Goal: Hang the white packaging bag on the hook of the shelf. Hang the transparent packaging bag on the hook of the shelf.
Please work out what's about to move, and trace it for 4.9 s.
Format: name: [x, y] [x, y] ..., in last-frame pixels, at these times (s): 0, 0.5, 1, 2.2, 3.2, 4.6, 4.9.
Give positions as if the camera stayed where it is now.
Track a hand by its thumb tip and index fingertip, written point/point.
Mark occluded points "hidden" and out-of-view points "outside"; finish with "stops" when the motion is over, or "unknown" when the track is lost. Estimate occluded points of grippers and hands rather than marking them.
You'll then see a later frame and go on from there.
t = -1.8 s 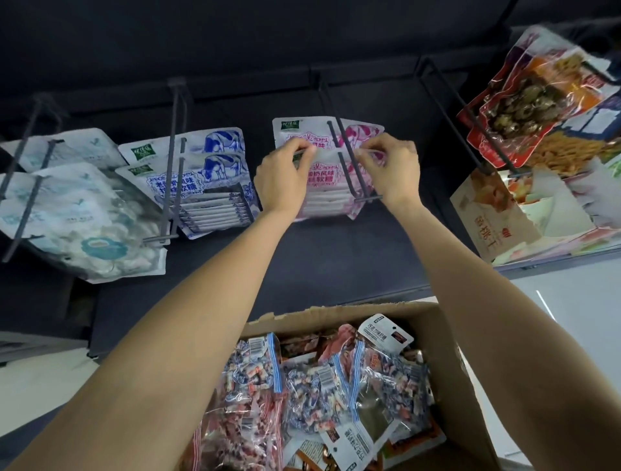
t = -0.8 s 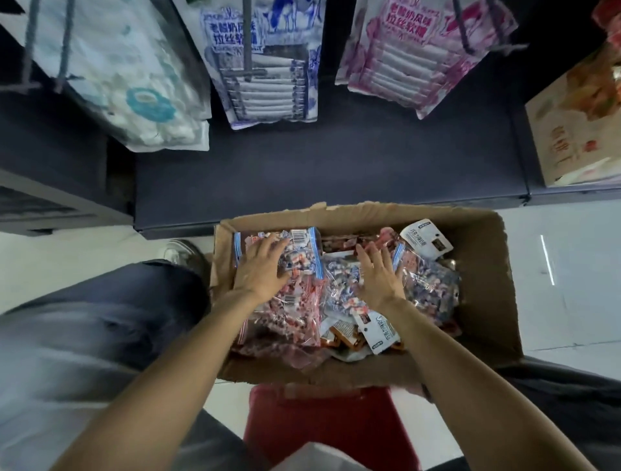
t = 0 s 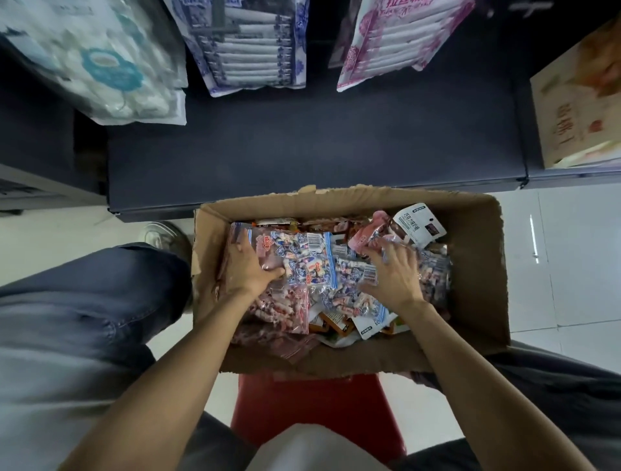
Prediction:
clear candy bag with blue stripes: [296, 257] [292, 239] [315, 236] [259, 331] hidden hidden hidden
clear candy bag with blue stripes: [427, 274] [385, 268] [392, 263] [318, 111] hidden hidden hidden
left hand: [284, 269]/[243, 227] [262, 239]/[267, 219] [293, 223]/[294, 223] [256, 163]/[151, 13] unknown
right hand: [355, 282]/[366, 242] [393, 275]/[404, 250] [403, 269]/[414, 252] [336, 191]/[333, 169] unknown

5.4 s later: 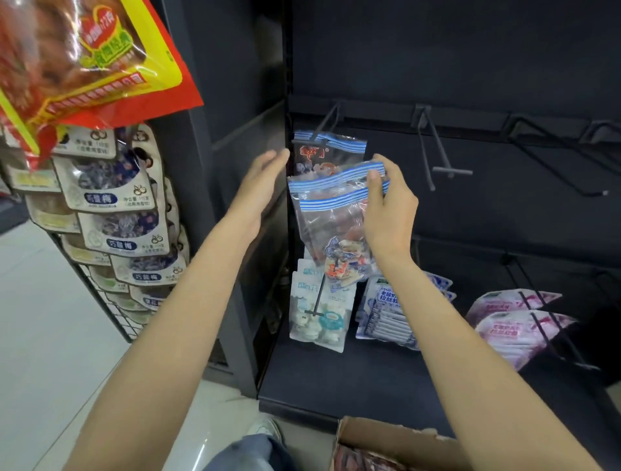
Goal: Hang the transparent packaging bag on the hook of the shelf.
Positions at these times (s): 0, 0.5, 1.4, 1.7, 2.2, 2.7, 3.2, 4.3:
clear candy bag with blue stripes: [330, 189] [323, 249] [342, 291] [326, 238] [301, 220] [309, 199] [337, 155] [337, 155]
clear candy bag with blue stripes: [340, 238] [357, 274] [375, 298] [385, 258] [367, 238] [365, 226] [353, 221] [319, 220]
left hand: [289, 154]/[284, 153] [300, 214]/[308, 207] [321, 261]/[325, 224] [309, 187]/[307, 156] [308, 155]/[304, 157] [309, 150]/[307, 147] [304, 162]/[312, 172] [309, 162]/[307, 168]
right hand: [377, 171]/[377, 154] [375, 193]/[367, 175] [342, 221]/[328, 221] [344, 185]/[326, 182] [345, 157]/[343, 172] [349, 147]/[346, 152] [387, 139]/[382, 135] [318, 153]/[313, 161]

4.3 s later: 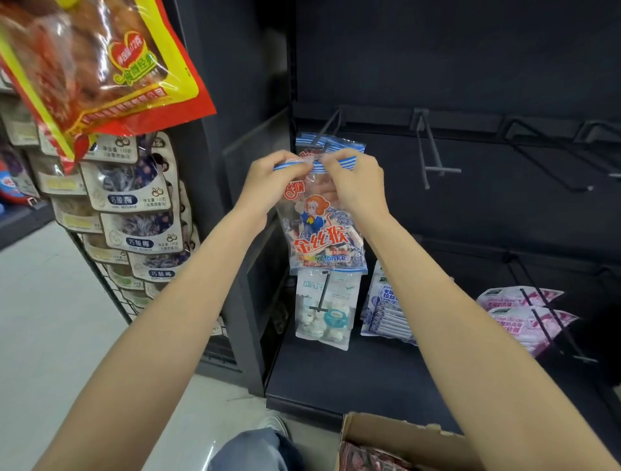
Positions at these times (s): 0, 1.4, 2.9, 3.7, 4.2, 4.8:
clear candy bag with blue stripes: [322, 216] hidden hidden hidden [325, 195] [325, 195]
clear candy bag with blue stripes: hidden outside outside outside [478, 410] [400, 349]
clear candy bag with red stripes: [374, 460] [374, 460] outside outside outside [394, 379]
left hand: [312, 162]/[310, 168] [362, 429]/[372, 422] outside outside/[420, 445] [492, 401]/[470, 419] [367, 305]/[374, 293]
right hand: [321, 154]/[316, 161] outside outside outside [478, 437]/[472, 420] [411, 285]/[417, 261]

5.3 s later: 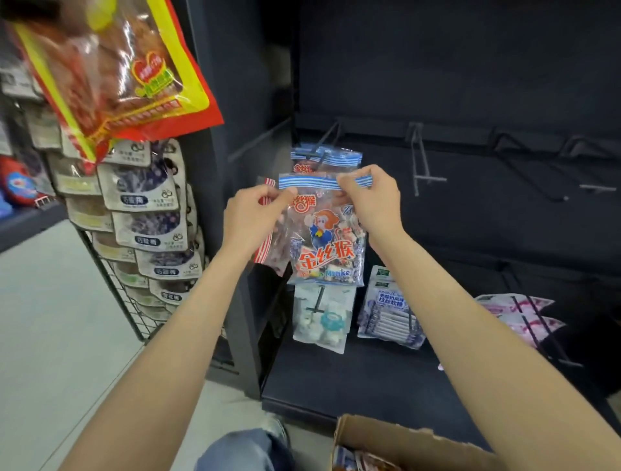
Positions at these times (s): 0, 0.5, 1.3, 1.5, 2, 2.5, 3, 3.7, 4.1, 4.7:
clear candy bag with blue stripes: [326, 231] [314, 216] [316, 202] [329, 156] stops
clear candy bag with red stripes: [276, 233] [268, 228] [270, 233] [291, 257] [323, 247] [311, 219] [313, 205] [322, 197] stops
left hand: [293, 185]/[290, 200] [279, 174]/[279, 193] [271, 205]/[275, 197] [276, 194]/[289, 206] [305, 188]/[301, 188] [305, 165]/[306, 165] [305, 160]/[303, 157] [313, 271]/[315, 256] [341, 438]/[324, 410] [324, 465]/[334, 437]
right hand: [340, 174]/[346, 180] [323, 158]/[326, 165] [333, 167]/[346, 157] [281, 258]/[297, 219] [347, 187]/[342, 188] [316, 164]/[316, 172] [333, 166]/[336, 169] [369, 282]/[362, 271] outside outside

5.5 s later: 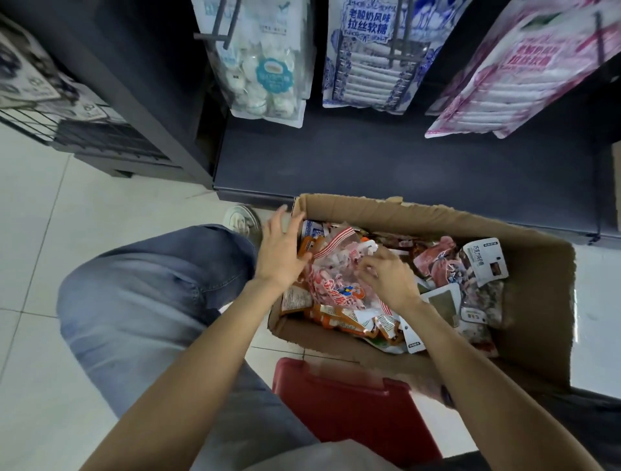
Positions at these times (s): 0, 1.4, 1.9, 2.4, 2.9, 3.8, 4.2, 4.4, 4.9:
clear candy bag with red stripes: [342, 272] [433, 283] [284, 111] hidden hidden outside hidden hidden hidden
clear candy bag with red stripes: hidden [352, 228] [169, 96] outside outside outside outside hidden hidden
left hand: [308, 250]/[304, 212] [332, 113]/[361, 120] outside unknown
right hand: [357, 269]/[360, 268] [354, 198]/[344, 139] outside unknown

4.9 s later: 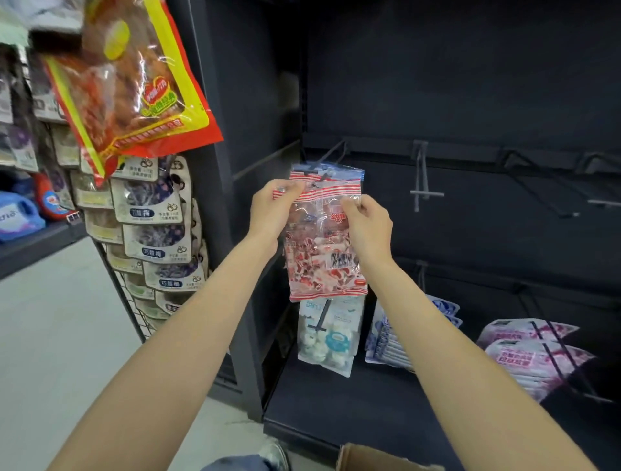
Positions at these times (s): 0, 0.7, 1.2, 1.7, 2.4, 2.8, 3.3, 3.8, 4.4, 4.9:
clear candy bag with red stripes: [323, 241] [330, 249] [321, 243] [320, 229] [321, 217] hidden hidden hidden hidden hidden
left hand: [301, 182]/[301, 184] [304, 186]/[305, 182] [306, 176]/[308, 179] [310, 176]/[307, 177] [338, 293]/[340, 284] outside/[380, 454] outside/[377, 469] outside outside outside
right hand: [344, 198]/[349, 218] [337, 190]/[326, 218] [334, 195]/[321, 207] [339, 188]/[348, 194] [385, 318]/[380, 307] outside outside outside outside outside

